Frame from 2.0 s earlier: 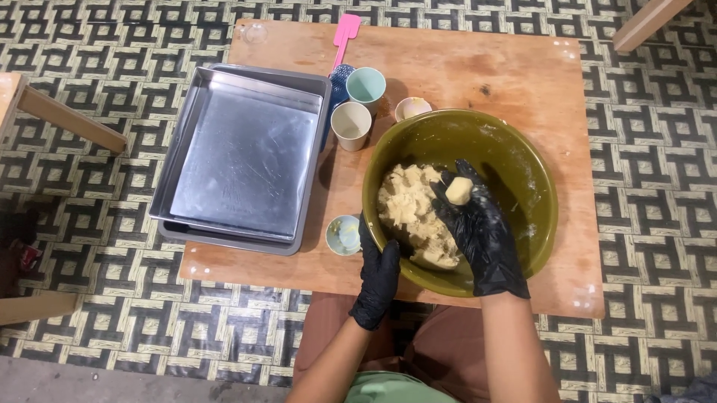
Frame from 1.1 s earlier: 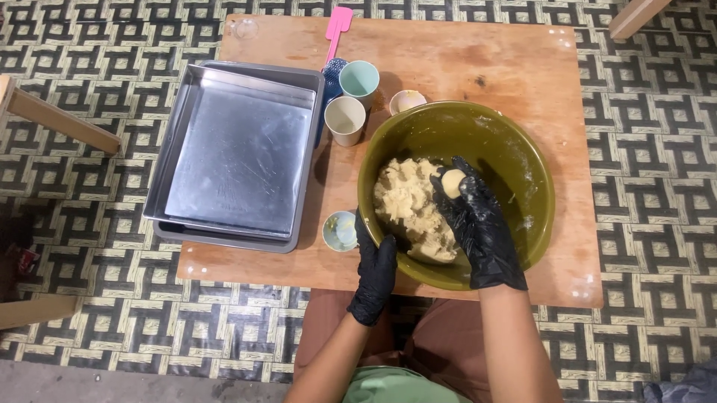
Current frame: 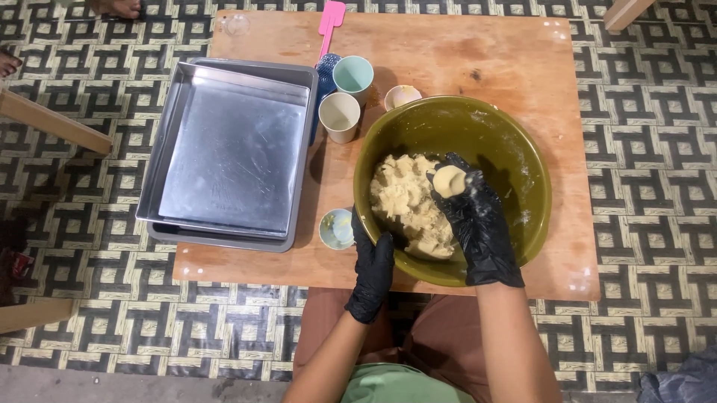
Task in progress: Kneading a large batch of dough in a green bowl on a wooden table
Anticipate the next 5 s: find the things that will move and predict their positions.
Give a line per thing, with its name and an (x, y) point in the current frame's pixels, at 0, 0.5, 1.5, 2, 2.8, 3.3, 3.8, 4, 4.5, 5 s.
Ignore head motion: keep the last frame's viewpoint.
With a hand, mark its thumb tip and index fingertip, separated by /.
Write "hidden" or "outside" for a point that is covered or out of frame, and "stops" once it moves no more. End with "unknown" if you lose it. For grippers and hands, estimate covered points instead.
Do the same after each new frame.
small round piece of dough: (449, 180) (454, 184) (456, 173) (464, 180) (469, 181) (471, 175) (471, 178) stops
right hand: (464, 173)/(461, 158) (453, 177)/(459, 160) (454, 172)/(463, 151) (467, 170)/(475, 155) (469, 169)/(479, 159) (505, 166)/(492, 153) (511, 169)/(491, 151) (508, 172)/(491, 155) stops

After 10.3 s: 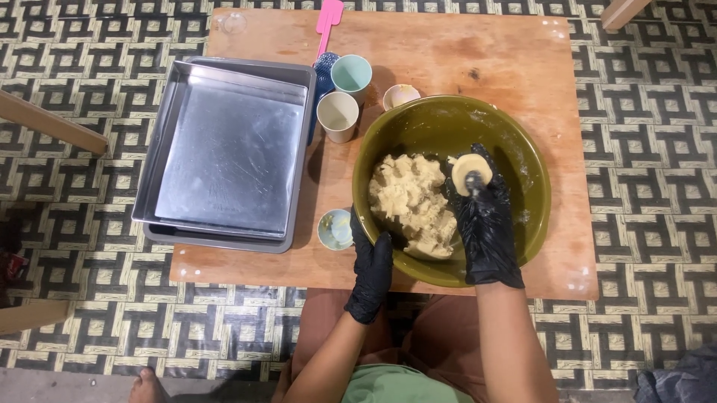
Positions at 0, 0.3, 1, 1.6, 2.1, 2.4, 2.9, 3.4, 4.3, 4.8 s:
right hand: (470, 167)/(479, 147) (463, 171)/(479, 149) (469, 172)/(485, 150) (486, 166)/(485, 154) (478, 168)/(484, 157) (457, 173)/(467, 152) (410, 201)/(424, 161) (404, 199)/(389, 172) (408, 207)/(405, 164) (405, 222)/(405, 164)

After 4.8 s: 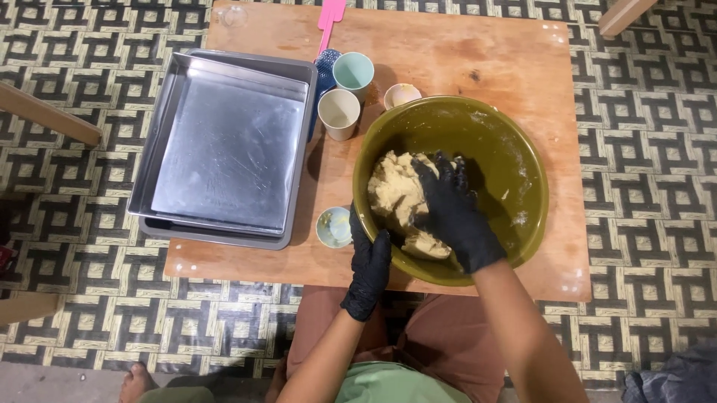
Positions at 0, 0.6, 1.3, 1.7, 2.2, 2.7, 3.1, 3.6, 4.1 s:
large mass of pale dough: (411, 203) (422, 200) (419, 204) (423, 200) (418, 207) (419, 210) (419, 211) (425, 210) (418, 204)
left hand: (383, 223)/(349, 202) (381, 239)/(352, 222) (380, 231)/(349, 213) (381, 224)/(349, 210) (382, 231)/(347, 215) (383, 228)/(347, 213) (383, 231)/(349, 215) (382, 234)/(347, 214) (382, 238)/(348, 220)
right hand: (407, 223)/(408, 165) (386, 176)/(395, 160) (401, 187)/(419, 149) (425, 204)/(447, 147) (437, 234)/(433, 186) (402, 202)/(411, 180) (404, 206)/(420, 160) (416, 222)/(398, 178) (418, 199)/(423, 157)

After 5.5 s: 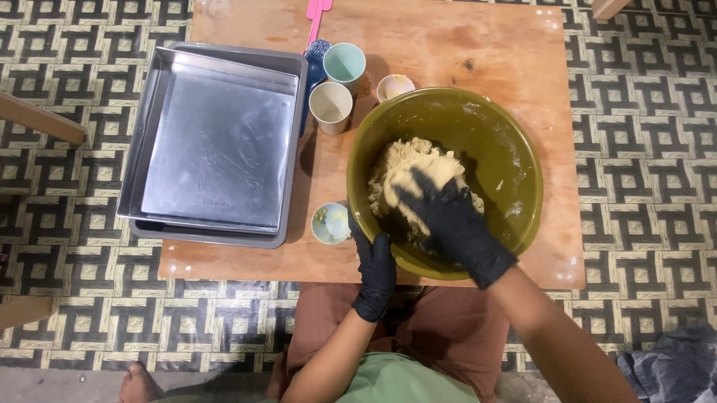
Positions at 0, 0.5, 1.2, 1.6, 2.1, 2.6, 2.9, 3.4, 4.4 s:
large mass of pale dough: (423, 188) (426, 192) (425, 189) (416, 194) (416, 205) (427, 207) stops
left hand: (383, 223)/(348, 212) (384, 231)/(346, 217) (381, 235)/(348, 224) (383, 239)/(353, 219) (385, 229)/(345, 217) (381, 227)/(343, 213) (383, 231)/(348, 212) (380, 227)/(342, 212) (377, 232)/(342, 213)
right hand: (421, 238)/(399, 186) (421, 193)/(399, 177) (436, 156)/(445, 123) (424, 147)/(406, 139) (404, 231)/(392, 185) (412, 213)/(394, 197) (410, 218)/(397, 193) (381, 160)/(378, 152) (410, 213)/(394, 188)

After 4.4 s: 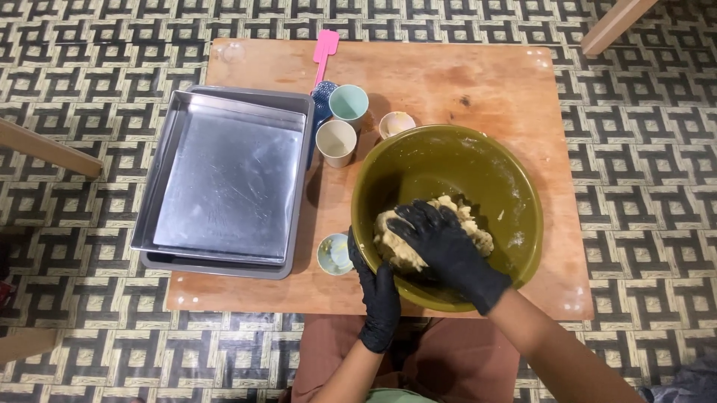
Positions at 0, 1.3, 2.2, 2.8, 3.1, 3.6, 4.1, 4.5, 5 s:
large mass of pale dough: (431, 233) (426, 229) (414, 227) (425, 231) (419, 232) (415, 226) (411, 222) (414, 223) (405, 225)
right hand: (413, 241)/(397, 217) (386, 208)/(377, 198) (426, 229)/(423, 191) (439, 201)/(445, 186) (432, 191)/(441, 181) (463, 223)/(440, 189) (397, 247)/(393, 218) (381, 239)/(381, 213) (431, 281)/(436, 211)

